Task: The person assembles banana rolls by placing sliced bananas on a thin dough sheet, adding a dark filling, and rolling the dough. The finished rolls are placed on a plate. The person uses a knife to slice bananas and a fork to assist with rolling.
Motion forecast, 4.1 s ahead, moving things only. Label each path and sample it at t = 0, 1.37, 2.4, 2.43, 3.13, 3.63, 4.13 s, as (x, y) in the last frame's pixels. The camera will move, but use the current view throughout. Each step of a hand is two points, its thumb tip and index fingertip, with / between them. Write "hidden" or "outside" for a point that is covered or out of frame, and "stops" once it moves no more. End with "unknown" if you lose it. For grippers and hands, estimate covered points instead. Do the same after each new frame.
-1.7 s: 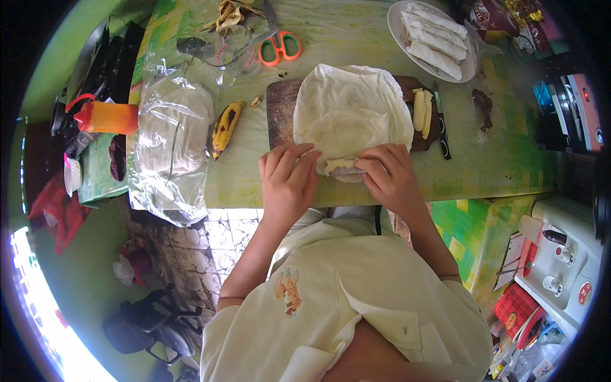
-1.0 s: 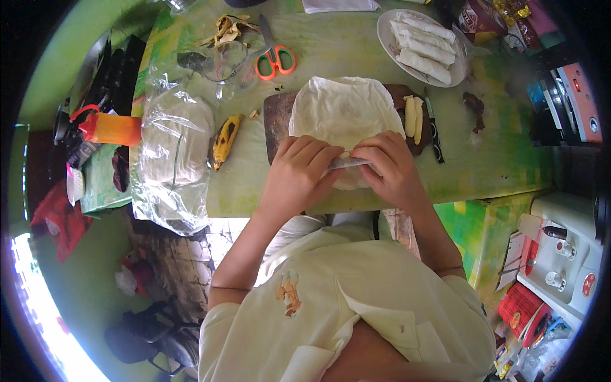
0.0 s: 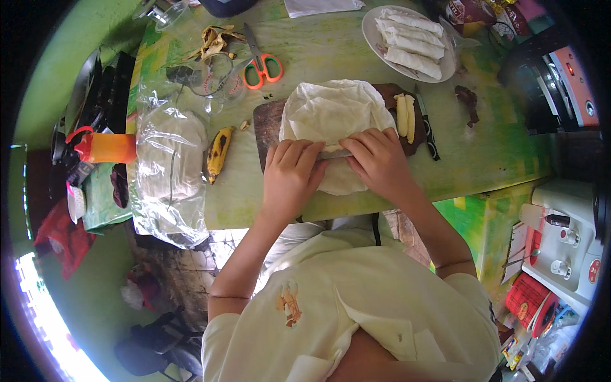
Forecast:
white dough wrapper rolled around banana filling: (334, 150) (332, 134) (335, 136) (335, 134) (351, 114) (357, 104) (355, 111)
left hand: (319, 163)/(321, 146) (317, 141)/(320, 128) (317, 144)/(321, 135) (316, 140)/(321, 131) (335, 118)/(332, 110) (354, 114)/(352, 106) (357, 122)/(359, 111)
right hand: (350, 158)/(345, 144) (352, 138)/(349, 128) (355, 148)/(349, 133) (355, 145)/(349, 131) (387, 123)/(388, 107) (368, 107)/(372, 98) (372, 101)/(376, 98)

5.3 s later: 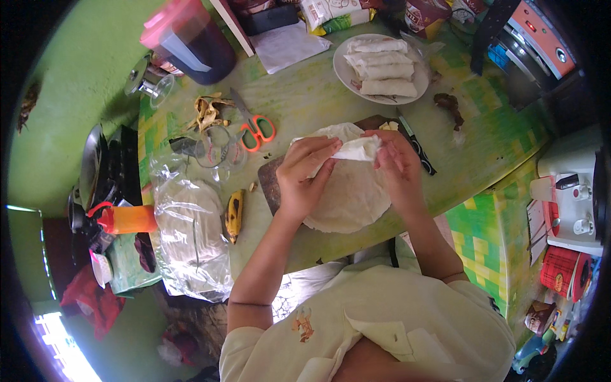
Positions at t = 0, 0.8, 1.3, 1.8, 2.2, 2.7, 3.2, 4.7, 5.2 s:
white dough wrapper rolled around banana filling: (351, 150) (357, 146) (344, 154) (346, 163) (345, 155) (336, 151) (333, 149) (346, 158) (380, 136)
left hand: (333, 162)/(337, 145) (330, 157)/(318, 132) (330, 151)/(336, 142) (339, 167)/(342, 152) (338, 160)/(343, 142) (328, 151)/(336, 146) (337, 159)/(337, 142) (349, 176)/(344, 143) (335, 162)/(328, 131)
right hand: (369, 155)/(369, 134) (371, 166)/(369, 151) (355, 189)/(353, 176) (358, 161)/(359, 137) (358, 162)/(359, 150) (347, 189)/(342, 173) (347, 196)/(341, 180) (358, 184)/(361, 155) (385, 157)/(384, 142)

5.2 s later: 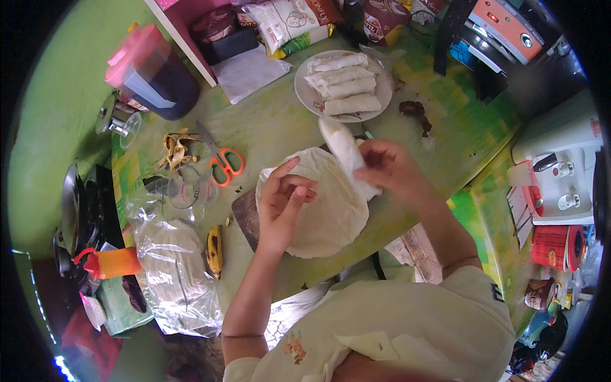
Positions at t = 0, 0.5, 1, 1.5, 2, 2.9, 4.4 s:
white dough wrapper rolled around banana filling: (347, 157) (334, 64) (332, 64) (331, 64) (339, 54) (302, 172) (305, 182)
left hand: (305, 189)/(295, 158) (295, 183)/(296, 164) (298, 185)/(299, 168) (297, 184)/(301, 170) (296, 182)/(300, 169) (302, 180)/(304, 162) (316, 193)/(306, 168)
right hand: (355, 177)/(352, 162) (352, 71)/(347, 60) (357, 79)/(346, 70) (354, 81)/(347, 69) (352, 63)/(345, 54) (316, 171)/(315, 161) (327, 175)/(313, 151)

